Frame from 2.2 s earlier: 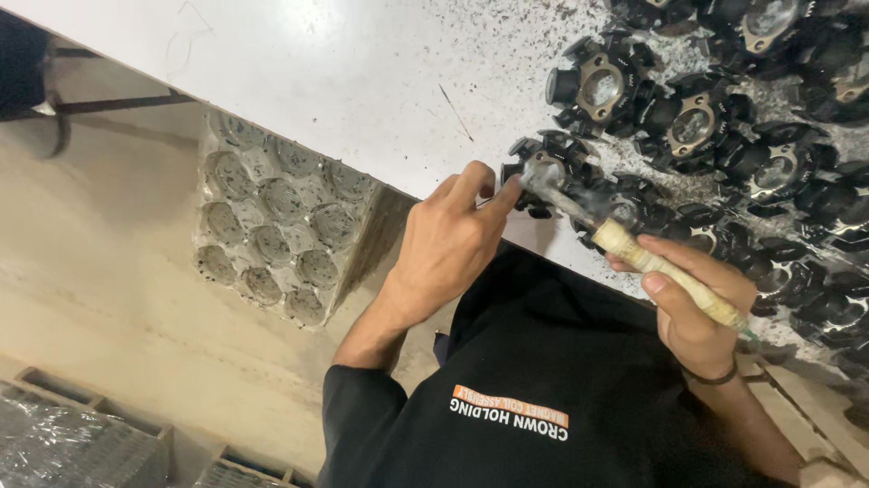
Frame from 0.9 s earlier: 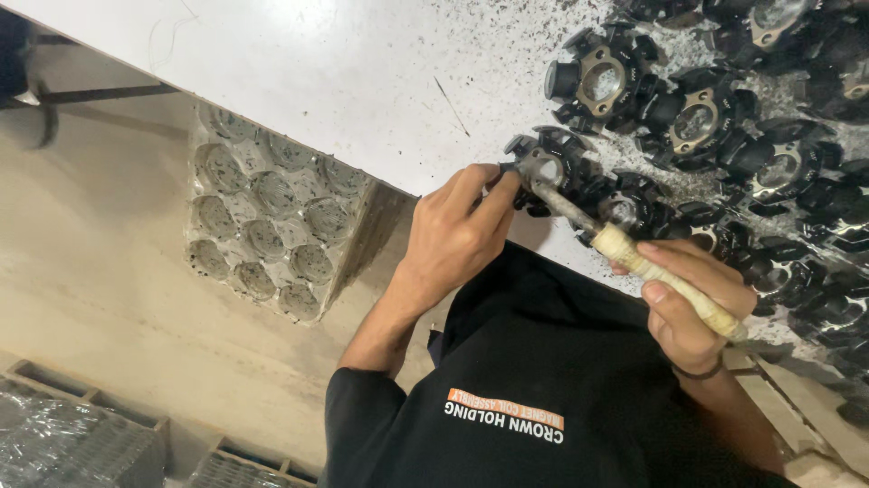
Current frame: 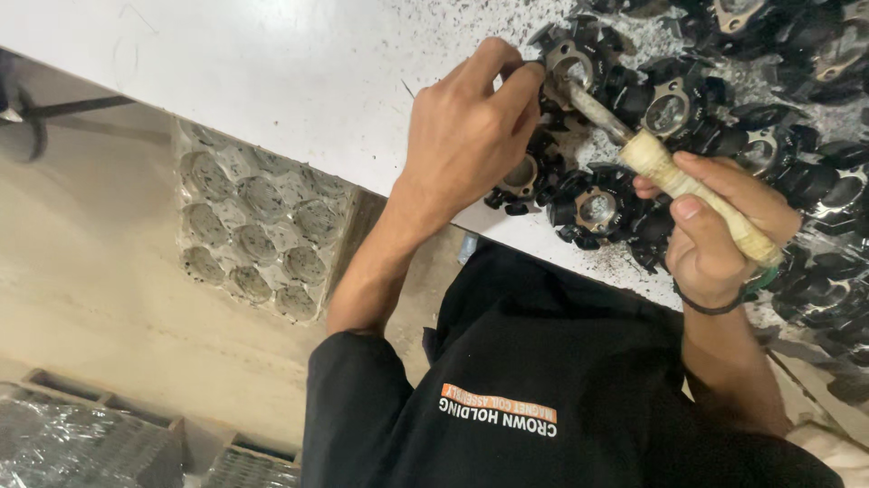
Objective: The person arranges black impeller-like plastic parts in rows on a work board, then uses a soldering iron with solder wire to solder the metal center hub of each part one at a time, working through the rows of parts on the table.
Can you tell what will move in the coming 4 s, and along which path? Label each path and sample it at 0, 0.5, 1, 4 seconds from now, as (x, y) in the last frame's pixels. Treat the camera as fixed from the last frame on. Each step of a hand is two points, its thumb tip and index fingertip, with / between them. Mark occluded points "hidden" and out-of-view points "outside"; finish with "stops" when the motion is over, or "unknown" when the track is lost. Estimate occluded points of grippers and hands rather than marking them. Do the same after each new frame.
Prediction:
soldering iron with cream handle: (661, 168) (662, 170) (670, 165) (742, 41)
left hand: (527, 94)/(529, 80) (523, 96)/(540, 70) (513, 108)/(532, 73) unknown
right hand: (688, 201)/(684, 160) (690, 202)/(684, 161) (702, 201)/(690, 162) (775, 76)/(770, 37)

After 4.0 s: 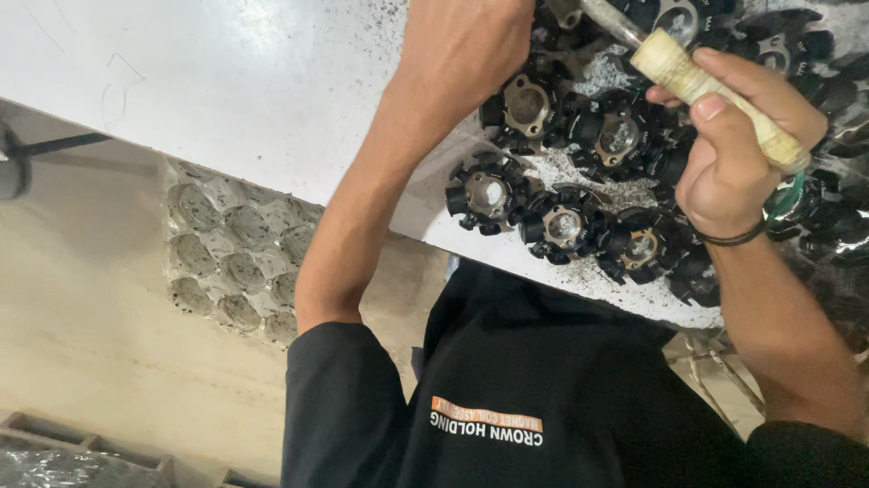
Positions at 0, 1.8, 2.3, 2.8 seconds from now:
soldering iron with cream handle: (679, 73) outside outside outside
right hand: (711, 103)/(702, 69) outside outside outside

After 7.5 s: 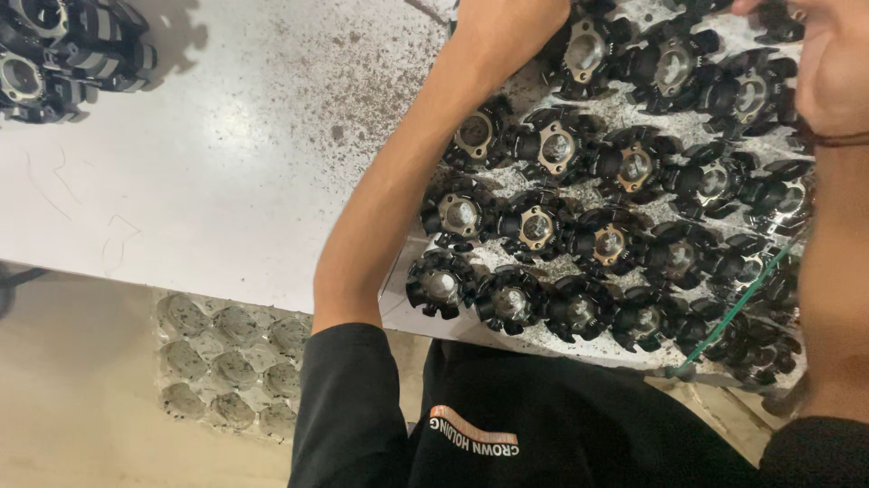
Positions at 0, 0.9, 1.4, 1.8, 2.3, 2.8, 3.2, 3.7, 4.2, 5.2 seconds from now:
soldering iron with cream handle: hidden outside outside (744, 13) (697, 119) (661, 127) (665, 122) (667, 125) (692, 121) (630, 215)
thin solder wire: hidden hidden hidden hidden (558, 58) (557, 47) hidden hidden hidden (534, 140)
right hand: (784, 22)/(755, 25) outside/(776, 9) (787, 9)/(747, 16) (757, 4)/(729, 10) (721, 134)/(705, 103) (685, 146)/(677, 115) (692, 143)/(679, 110) (698, 141)/(686, 111) (728, 140)/(721, 103) (651, 234)/(642, 205)

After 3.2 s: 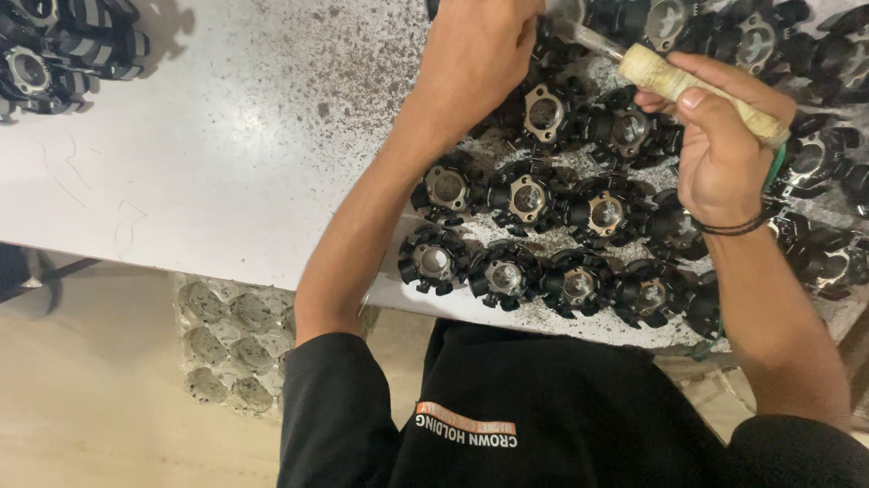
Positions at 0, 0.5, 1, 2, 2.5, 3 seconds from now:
soldering iron with cream handle: (665, 80) (666, 83) (692, 74) (632, 182) (640, 180) (667, 177)
thin solder wire: hidden hidden hidden (527, 109) (528, 104) (526, 90)
left hand: (527, 21)/(529, 14) (520, 29)/(531, 18) (527, 13)/outside (506, 125)/(519, 111) (511, 114)/(519, 108) (511, 118)/(515, 108)
right hand: (695, 100)/(680, 66) (700, 97)/(686, 65) (732, 93)/(722, 51) (655, 201)/(644, 171) (659, 201)/(652, 172) (700, 204)/(695, 172)

